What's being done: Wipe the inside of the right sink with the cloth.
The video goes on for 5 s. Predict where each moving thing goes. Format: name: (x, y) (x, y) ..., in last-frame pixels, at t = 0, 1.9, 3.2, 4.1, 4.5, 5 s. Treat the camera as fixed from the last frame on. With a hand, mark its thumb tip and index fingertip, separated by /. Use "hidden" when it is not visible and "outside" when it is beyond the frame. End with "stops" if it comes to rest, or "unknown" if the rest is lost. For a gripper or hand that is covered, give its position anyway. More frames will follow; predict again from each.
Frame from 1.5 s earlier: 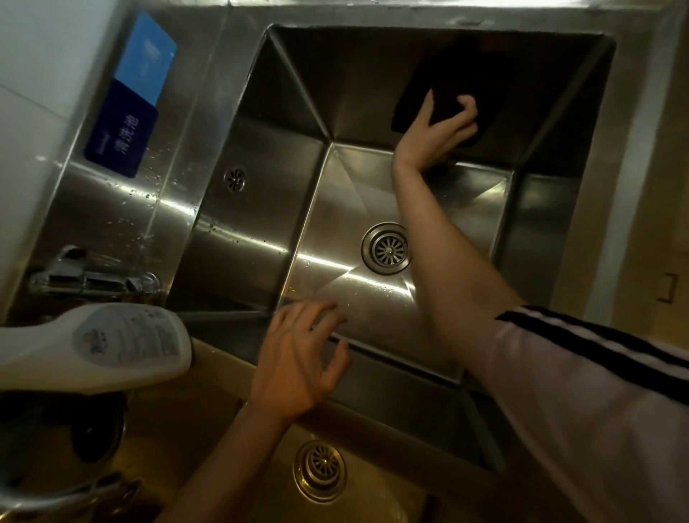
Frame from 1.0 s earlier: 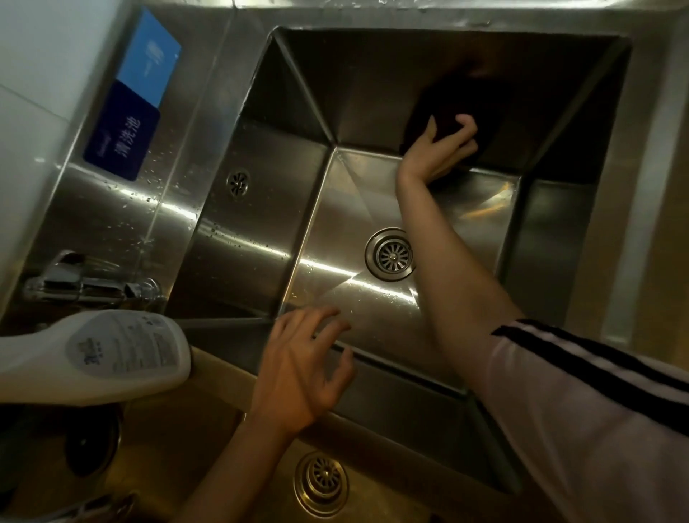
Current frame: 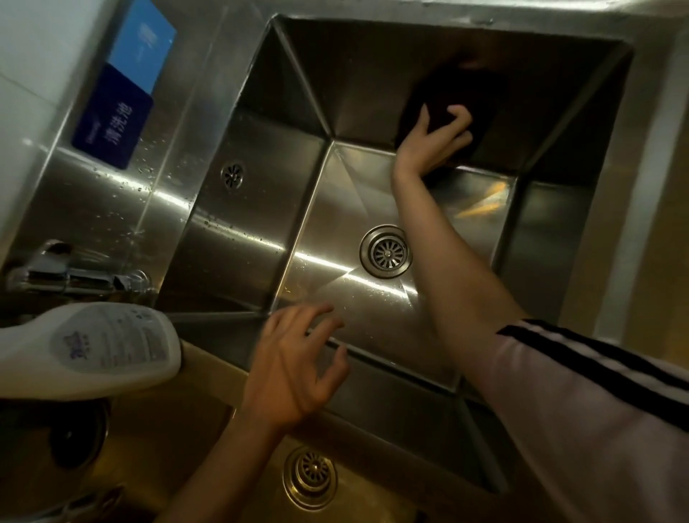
dark maroon cloth: (447, 116) (398, 129) (359, 73) (330, 68) (355, 133) (337, 34)
right hand: (426, 118)/(445, 119) (383, 124)/(400, 124) (336, 67)/(358, 70) (303, 57)/(326, 58) (333, 136)/(350, 136) (314, 45)/(335, 40)

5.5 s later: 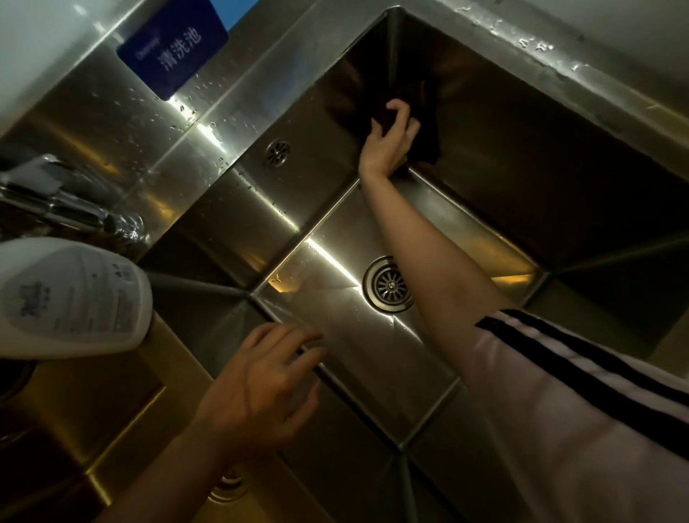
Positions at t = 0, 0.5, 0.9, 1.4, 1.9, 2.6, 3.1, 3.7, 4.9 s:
dark maroon cloth: (403, 124) (387, 108) (367, 138) (339, 134) (341, 185) (268, 157) (318, 213) (249, 205) (276, 251)
right hand: (375, 130)/(384, 113) (370, 119)/(378, 98) (362, 145)/(366, 124) (342, 141)/(344, 113) (346, 188)/(345, 167) (266, 175)/(267, 140) (323, 220)/(324, 201) (253, 224)/(258, 200) (274, 268)/(276, 251)

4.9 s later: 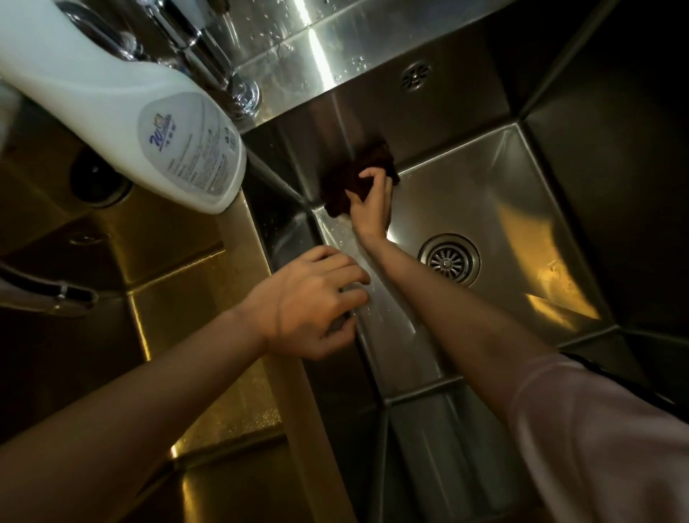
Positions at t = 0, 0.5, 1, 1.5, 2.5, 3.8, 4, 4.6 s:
dark maroon cloth: (357, 181) (319, 144) (346, 191) (298, 161) (296, 224) (327, 277) (328, 272) (314, 282)
left hand: (358, 320)/(360, 304) (356, 319)/(370, 290) (360, 317)/(356, 301) (355, 365)/(355, 349) (359, 364)/(352, 351) (347, 392)/(343, 376) (349, 390)/(344, 373) (349, 392)/(343, 379)
right hand: (348, 196)/(359, 181) (307, 165)/(323, 147) (336, 203)/(344, 187) (290, 186)/(296, 167) (310, 246)/(290, 218) (340, 276)/(318, 259) (341, 270)/(322, 254) (323, 292)/(301, 268)

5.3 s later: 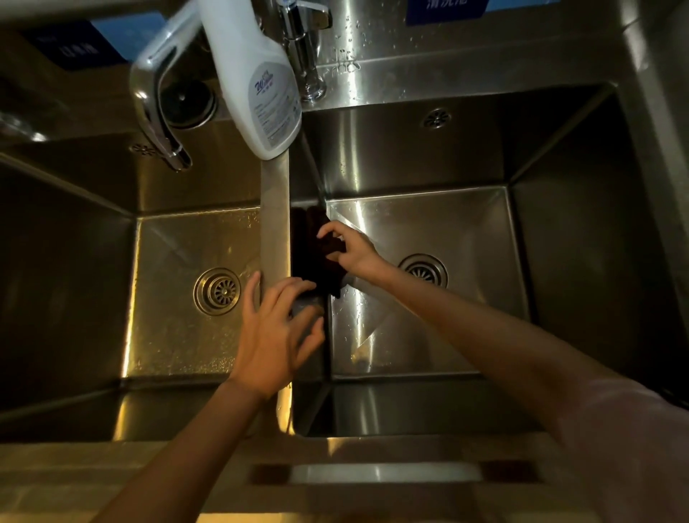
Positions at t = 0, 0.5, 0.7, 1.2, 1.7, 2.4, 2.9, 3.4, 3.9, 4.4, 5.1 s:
dark maroon cloth: (323, 251) (318, 275) (324, 289) (321, 289) (324, 300) (320, 315) (326, 315) (318, 321) (321, 325) (320, 377) (324, 345)
left hand: (318, 319)/(313, 315) (307, 332)/(304, 319) (304, 329)/(301, 315) (306, 326)/(298, 298) (308, 323)/(298, 294) (301, 322)/(292, 288) (292, 321)/(287, 290) (301, 392)/(290, 362) (292, 398)/(289, 362) (283, 405)/(269, 363) (301, 395)/(284, 364)
right hand: (331, 258)/(318, 237) (329, 287)/(317, 265) (337, 295)/(325, 279) (326, 299)/(314, 274) (342, 308)/(326, 291) (327, 324)/(314, 301) (339, 318)/(326, 299) (325, 331)/(315, 308) (339, 328)/(326, 311) (334, 397)/(325, 374) (331, 350)/(318, 329)

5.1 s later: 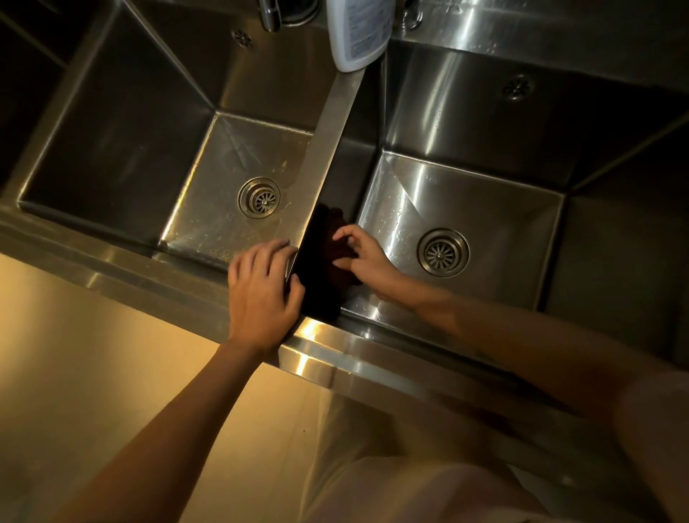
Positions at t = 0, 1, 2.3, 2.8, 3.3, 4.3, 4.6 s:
dark maroon cloth: (332, 257) (380, 192) (394, 199) (385, 207) (388, 206) (389, 203) (380, 253)
left hand: (297, 275)/(293, 248) (336, 178)/(340, 161) (335, 183)/(339, 164) stops
right hand: (336, 265)/(331, 239) (397, 195)/(396, 174) (379, 193)/(381, 173) (374, 211)/(377, 194) (378, 212)/(381, 194) (378, 206)/(382, 190) (381, 261)/(378, 243)

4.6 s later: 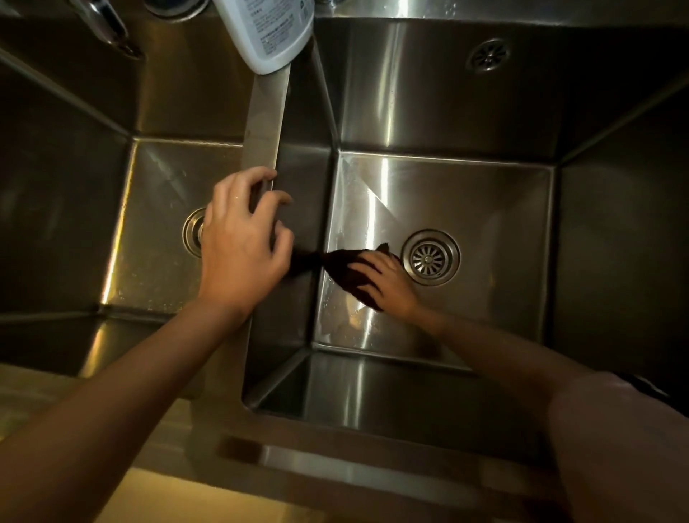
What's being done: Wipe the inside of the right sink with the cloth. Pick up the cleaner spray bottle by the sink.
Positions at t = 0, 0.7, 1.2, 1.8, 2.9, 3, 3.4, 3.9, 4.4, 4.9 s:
dark maroon cloth: (360, 274) (355, 310) (345, 324) (345, 327) (411, 232) (433, 224) (503, 253) outside hidden outside
left hand: (279, 225)/(282, 202) (284, 223)/(285, 205) (285, 224)/(285, 206) (287, 233)/(285, 210) (288, 228)/(283, 203) (290, 229)/(283, 197) (315, 270)/(300, 230) (350, 193)/(244, 33) unknown
right hand: (363, 283)/(356, 263) (352, 320)/(347, 296) (330, 330)/(341, 302) (339, 346)/(325, 297) (420, 247)/(429, 223) (439, 235)/(456, 208) (521, 246)/(559, 192) unknown

